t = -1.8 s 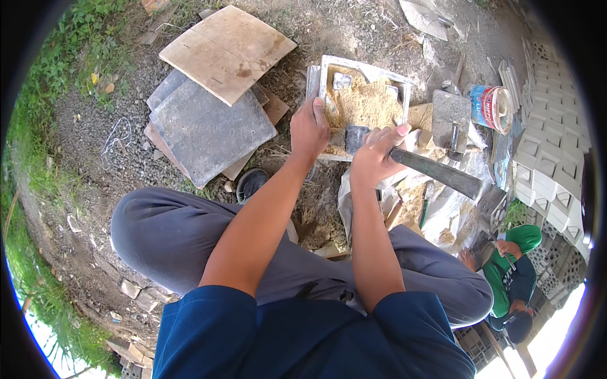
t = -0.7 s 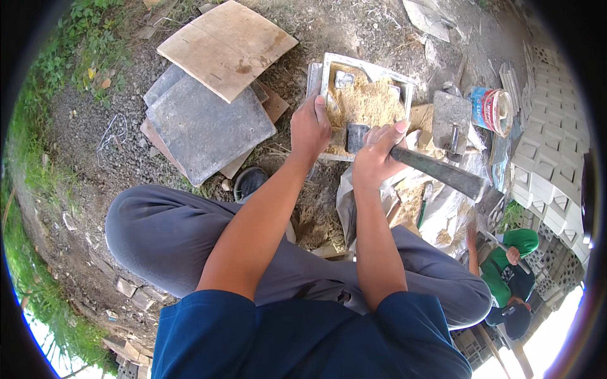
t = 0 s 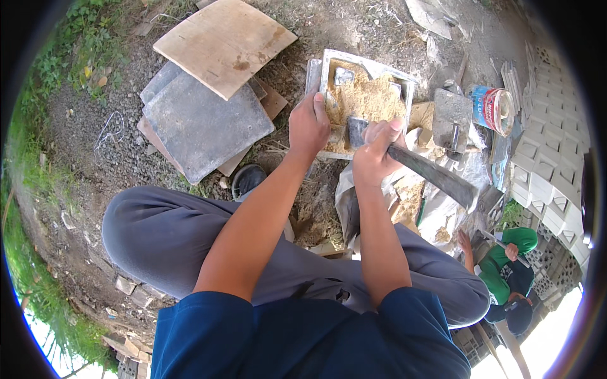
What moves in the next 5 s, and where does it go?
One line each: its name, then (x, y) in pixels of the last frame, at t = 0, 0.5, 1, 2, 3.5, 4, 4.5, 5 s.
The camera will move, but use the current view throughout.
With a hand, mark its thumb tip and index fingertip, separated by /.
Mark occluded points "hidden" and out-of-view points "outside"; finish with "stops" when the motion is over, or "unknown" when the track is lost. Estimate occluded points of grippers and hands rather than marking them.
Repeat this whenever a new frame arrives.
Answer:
long dark metal tamper with flat head: (404, 157) (412, 131) (408, 134) (404, 109) (419, 160) stops
left hand: (320, 96)/(321, 85) (317, 94)/(320, 85) (307, 96)/(317, 92) (313, 97)/(317, 91) (388, 140)/(395, 109) (445, 155)/(460, 129) (412, 182)/(427, 169) (411, 179)/(425, 164)
right hand: (403, 126)/(383, 152) (398, 95)/(383, 123) (379, 102)/(383, 131) (436, 103)/(406, 122) (483, 168)/(474, 158) (539, 224)/(539, 206) (416, 206)/(423, 203) (408, 204)/(412, 198)

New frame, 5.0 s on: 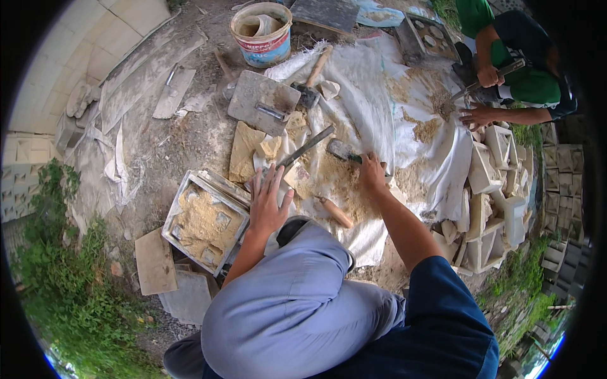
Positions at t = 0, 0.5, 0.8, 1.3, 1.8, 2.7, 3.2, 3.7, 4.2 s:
small metal tamper with green-wrapped handle: (355, 157) (350, 151) (343, 154) (291, 144) (108, 185) (187, 270) (198, 273) (199, 276) (202, 275)
left hand: (291, 191)/(282, 168) (291, 187)/(283, 166) (293, 162)/(289, 150) (258, 143)/(262, 138) (103, 227)/(107, 208) (190, 266)/(191, 246) (193, 263)/(192, 243) (189, 273)/(193, 244) (189, 275)/(198, 243)
right hand: (364, 167)/(362, 157) (357, 160)/(362, 158) (346, 160)/(349, 151) (313, 148)/(304, 134) (102, 124)/(115, 107) (176, 248)/(196, 254) (190, 260)/(210, 262) (197, 263)/(213, 267) (197, 267)/(216, 266)

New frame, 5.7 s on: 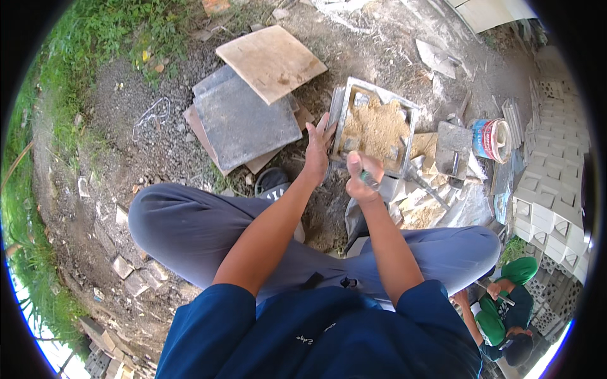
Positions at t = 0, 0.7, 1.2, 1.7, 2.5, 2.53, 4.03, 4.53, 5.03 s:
small metal tamper with green-wrapped handle: (363, 175) (407, 148) (369, 136) (365, 140) (354, 143) (348, 145) (342, 142) (352, 133) (362, 109)
left hand: (306, 121)/(329, 115) (312, 118)/(332, 114) (313, 116)/(338, 114) (312, 115)/(339, 112) (369, 151)/(363, 142) (366, 144)/(358, 143) (351, 124)/(341, 146) (365, 118)/(350, 129) (373, 82)/(359, 109)
right hand: (357, 149)/(362, 168) (466, 155)/(431, 147) (404, 132)/(383, 133) (393, 134)/(378, 135) (405, 139)/(378, 124) (412, 134)/(393, 120) (397, 136)/(399, 145) stops

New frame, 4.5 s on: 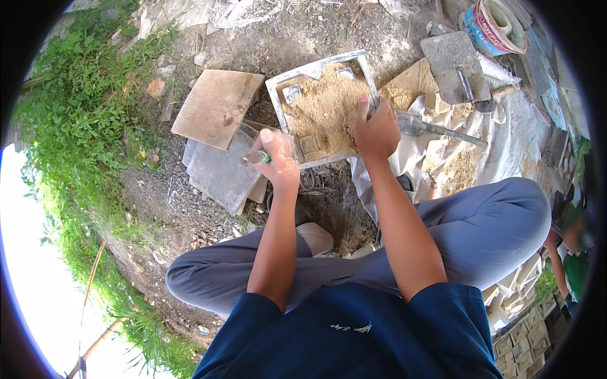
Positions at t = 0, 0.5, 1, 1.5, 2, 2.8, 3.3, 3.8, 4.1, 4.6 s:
small metal tamper with green-wrapped handle: (267, 156) (252, 133) (277, 134) (277, 128) (262, 120) (295, 139) (300, 147) (295, 143) (297, 154) (307, 161)
left hand: (262, 138)/(273, 147) (236, 104)/(256, 130) (272, 112)/(279, 139) (272, 105)/(277, 134) (218, 130)/(271, 118) (291, 119)/(291, 155) (307, 131)/(302, 160) (297, 128)/(291, 161) (302, 130)/(298, 162) (319, 140)/(308, 165)

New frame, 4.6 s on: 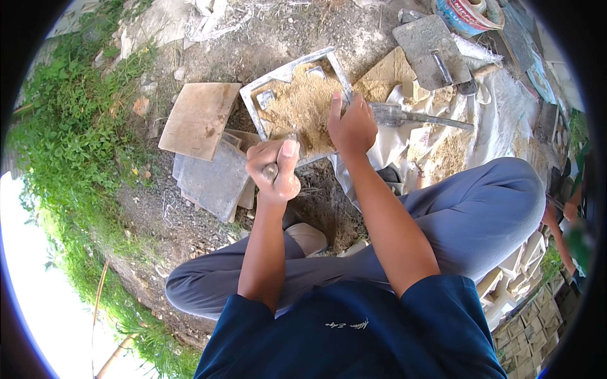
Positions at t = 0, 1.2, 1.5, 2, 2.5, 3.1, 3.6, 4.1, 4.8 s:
small metal tamper with green-wrapped handle: (278, 163) (266, 159) (269, 149) (266, 147) (230, 145) (230, 131) (237, 117) (246, 122) (244, 126)
left hand: (286, 141)/(280, 167) (256, 144)/(268, 168) (259, 135)/(270, 161) (256, 134)/(263, 150) (196, 138)/(213, 165) (225, 108)/(236, 133) (234, 99)/(238, 125) (241, 98)/(248, 126) (234, 109)/(242, 125)

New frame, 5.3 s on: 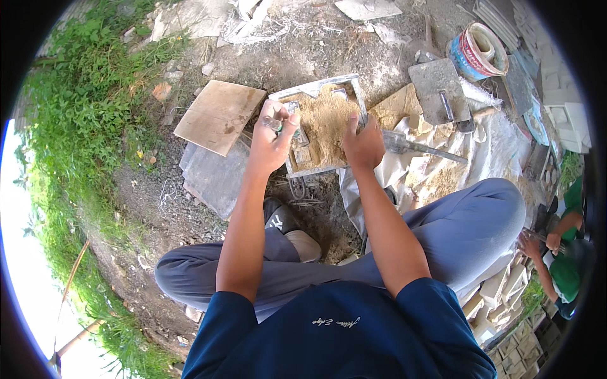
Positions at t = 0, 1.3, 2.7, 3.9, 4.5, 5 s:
long dark metal tamper with flat head: (422, 148) (424, 149) (339, 118) (318, 149) (322, 152) (337, 159)
small metal tamper with green-wrapped handle: (279, 126) (273, 123) (282, 142) stops
left hand: (291, 112)/(288, 124) (288, 120)/(285, 119) (296, 139)/(293, 139) stops
right hand: (356, 117)/(369, 120) (456, 136)/(446, 144) (369, 57)/(365, 96) (344, 100)/(344, 129) (354, 100)/(353, 139) (362, 112)/(361, 151)

